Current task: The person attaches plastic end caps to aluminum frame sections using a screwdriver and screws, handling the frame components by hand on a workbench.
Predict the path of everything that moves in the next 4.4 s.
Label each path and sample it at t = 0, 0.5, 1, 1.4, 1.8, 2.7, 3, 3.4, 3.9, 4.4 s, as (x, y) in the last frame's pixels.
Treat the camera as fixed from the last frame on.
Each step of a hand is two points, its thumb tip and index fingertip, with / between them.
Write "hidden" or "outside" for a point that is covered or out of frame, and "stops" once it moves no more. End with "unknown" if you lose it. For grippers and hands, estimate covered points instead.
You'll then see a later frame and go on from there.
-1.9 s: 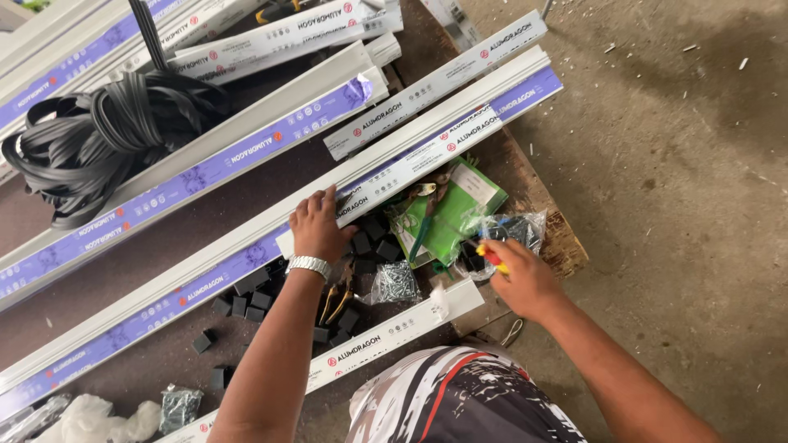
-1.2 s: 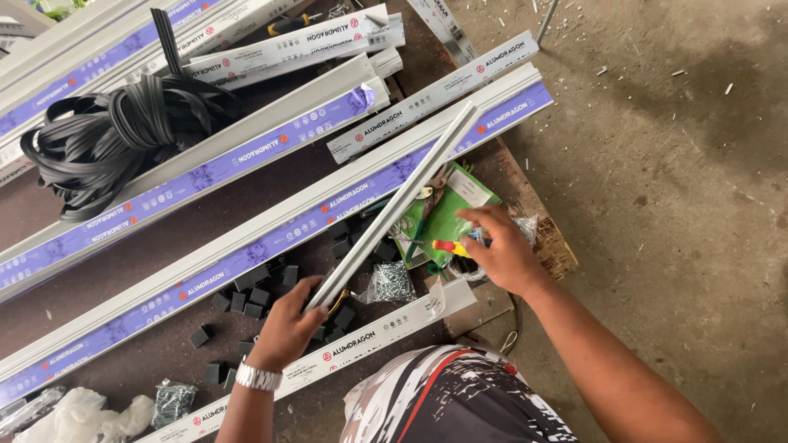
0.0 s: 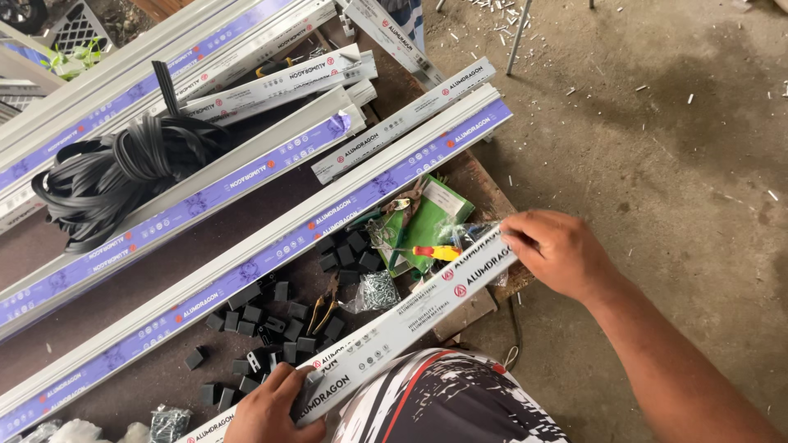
short white aluminum frame section: (406, 322) (411, 337) (407, 346) (405, 297) (454, 181) (447, 194) (425, 196) (320, 197) (194, 294) (176, 309)
left hand: (316, 420)/(311, 367) (319, 432)/(314, 375) outside/(310, 392) (322, 400)/(309, 344) (369, 265)/(352, 207) (430, 184)/(418, 158) (412, 182)/(399, 172) (300, 190)/(290, 184) (179, 279)/(163, 272) (160, 288)/(134, 281)
right hand: (503, 237)/(505, 231) (507, 259)/(509, 248) (498, 264)/(498, 257) (491, 221)/(493, 197) (507, 115)/(520, 81) (459, 220)/(450, 153) (427, 220)/(421, 151) (304, 231)/(318, 156) (161, 361)/(203, 246) (161, 365)/(199, 265)

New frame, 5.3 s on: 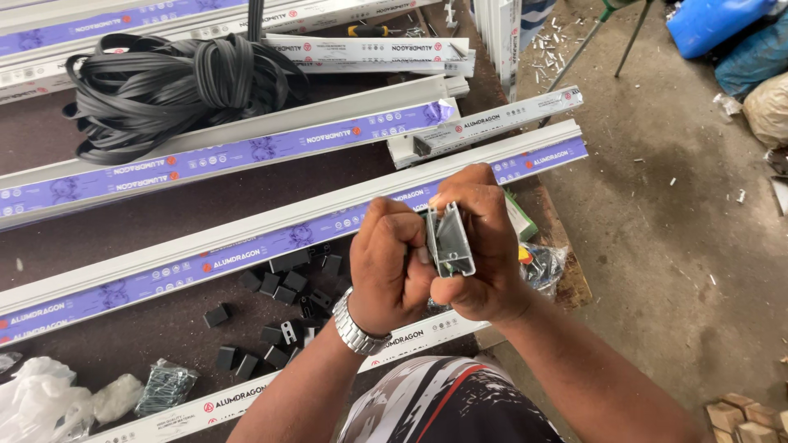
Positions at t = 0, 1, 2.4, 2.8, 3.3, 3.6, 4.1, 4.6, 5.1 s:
short white aluminum frame section: (449, 241) (397, 251) (401, 304) (408, 306) (411, 309) (417, 303) (429, 303) (457, 271) (592, 206)
left hand: (421, 250)/(417, 242) (384, 266)/(382, 243) (420, 351)/(397, 254) (434, 357)/(406, 260) (440, 358)/(409, 258) (442, 355)/(414, 257) (447, 358)/(424, 255) (483, 322)/(460, 228) (640, 239)/(596, 168)
right hand: (449, 295)/(443, 197) (389, 309)/(387, 212) (417, 291)/(411, 273) (421, 290)/(416, 278) (424, 291)/(426, 285) (426, 293)/(428, 278) (442, 290)/(443, 267) (466, 263)/(475, 255) (594, 236)/(602, 231)

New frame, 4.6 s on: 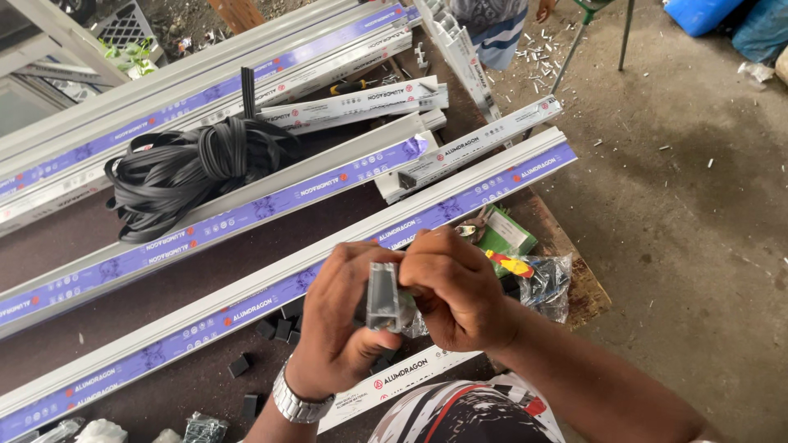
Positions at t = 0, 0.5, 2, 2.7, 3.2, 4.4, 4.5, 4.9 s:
short white aluminum frame section: (385, 295) (513, 218) (538, 168) (527, 183) (440, 214) (610, 209) stops
left hand: (395, 343)/(395, 253) (535, 249)/(519, 179) (535, 194)/(530, 160) (509, 207)/(496, 176) (460, 182)/(427, 139) (630, 232)/(555, 188) stops
right hand: (401, 286)/(398, 279) (533, 245)/(533, 240) (665, 182)/(678, 157) (642, 174)/(636, 142) (518, 251)/(500, 237) (649, 188)/(649, 168) stops

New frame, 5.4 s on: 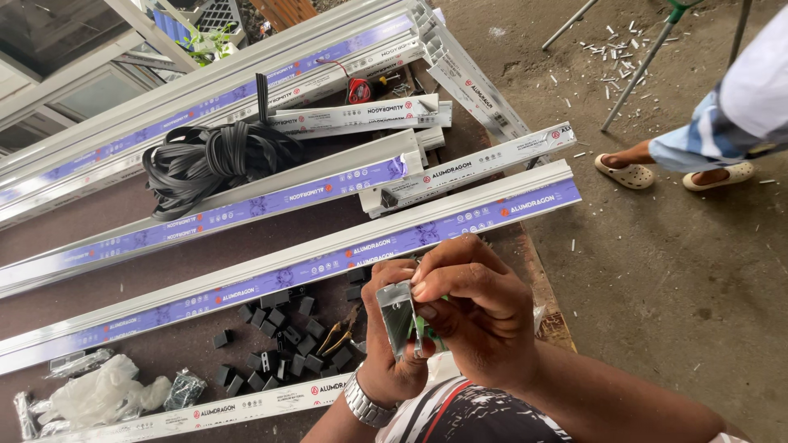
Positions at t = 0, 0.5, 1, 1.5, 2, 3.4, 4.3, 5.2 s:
short white aluminum frame section: (399, 317) (396, 286) (398, 285) (386, 290) (403, 287) (390, 270) (392, 271) (358, 264)
left hand: (424, 348)/(406, 270) (416, 328)/(402, 249) (421, 325)/(403, 246) (413, 324)/(392, 251) (430, 317)/(406, 251) (415, 312)/(421, 255) (410, 315)/(419, 258) (374, 313)/(382, 243)
right hand: (421, 311)/(422, 299) (418, 280)/(416, 254) (413, 279)/(415, 260) (408, 291)/(406, 264) (425, 282)/(423, 265) (404, 251)/(407, 230) (404, 247)/(409, 228) (374, 281)/(381, 269)

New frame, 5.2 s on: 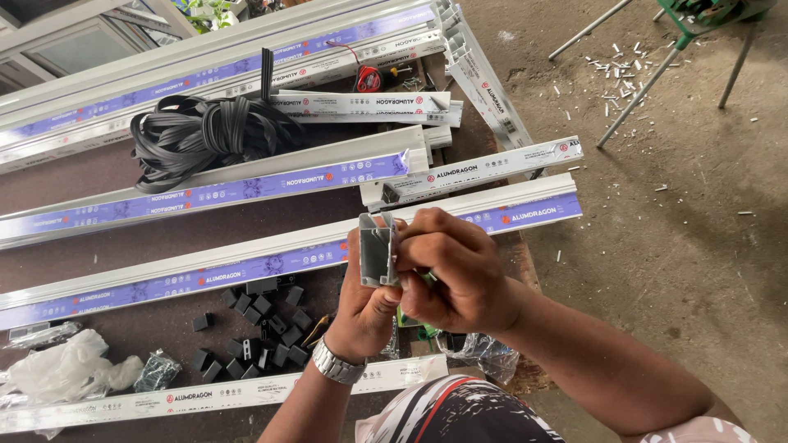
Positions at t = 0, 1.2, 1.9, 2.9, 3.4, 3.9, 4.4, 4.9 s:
short white aluminum frame section: (377, 251) (388, 250) (402, 231) (428, 228) (525, 207) (477, 202) (469, 249) (467, 248)
long aluminum frame section with purple film and peeled corner: (215, 193) (215, 193) (215, 193) (215, 193) (215, 193) (215, 193) (215, 193) (276, 145)
left hand: (389, 303)/(396, 232) (396, 296)/(410, 231) (389, 283)/(406, 211) (427, 282)/(398, 232) (478, 301)/(454, 229) (444, 280)/(445, 253) (415, 187)/(417, 192) (412, 181)/(418, 184)
right hand: (396, 270)/(404, 258) (407, 256)/(424, 242) (422, 269)/(411, 260) (406, 274)/(406, 240) (519, 199)/(541, 163) (460, 167)/(472, 140) (455, 210)/(475, 181) (430, 174)/(415, 146)

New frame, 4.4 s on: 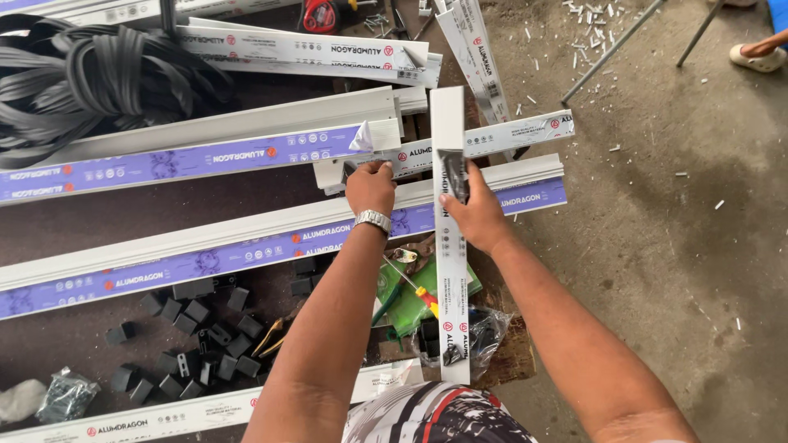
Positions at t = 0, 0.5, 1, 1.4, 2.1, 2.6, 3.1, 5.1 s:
short white aluminum frame section: (451, 234) (447, 231) (447, 231) (447, 231) (447, 231) (447, 219) (443, 217) (419, 222)
long aluminum frame section with purple film and peeled corner: (197, 161) (205, 145) (205, 139) (207, 140) (213, 139) (229, 125) (234, 107) hidden
left hand: (388, 162)/(389, 166) (382, 150)/(388, 154) (377, 152)/(382, 150) (379, 152)/(383, 155) (380, 158)/(381, 151) (372, 153)/(373, 115) (352, 112)/(352, 70) unknown
right hand: (443, 196)/(464, 159) (408, 148)/(389, 110) (402, 147)/(383, 112) (407, 150)/(383, 114) (409, 152)/(383, 114) (426, 211)/(470, 161) (419, 209)/(448, 144) (397, 225)/(420, 157)

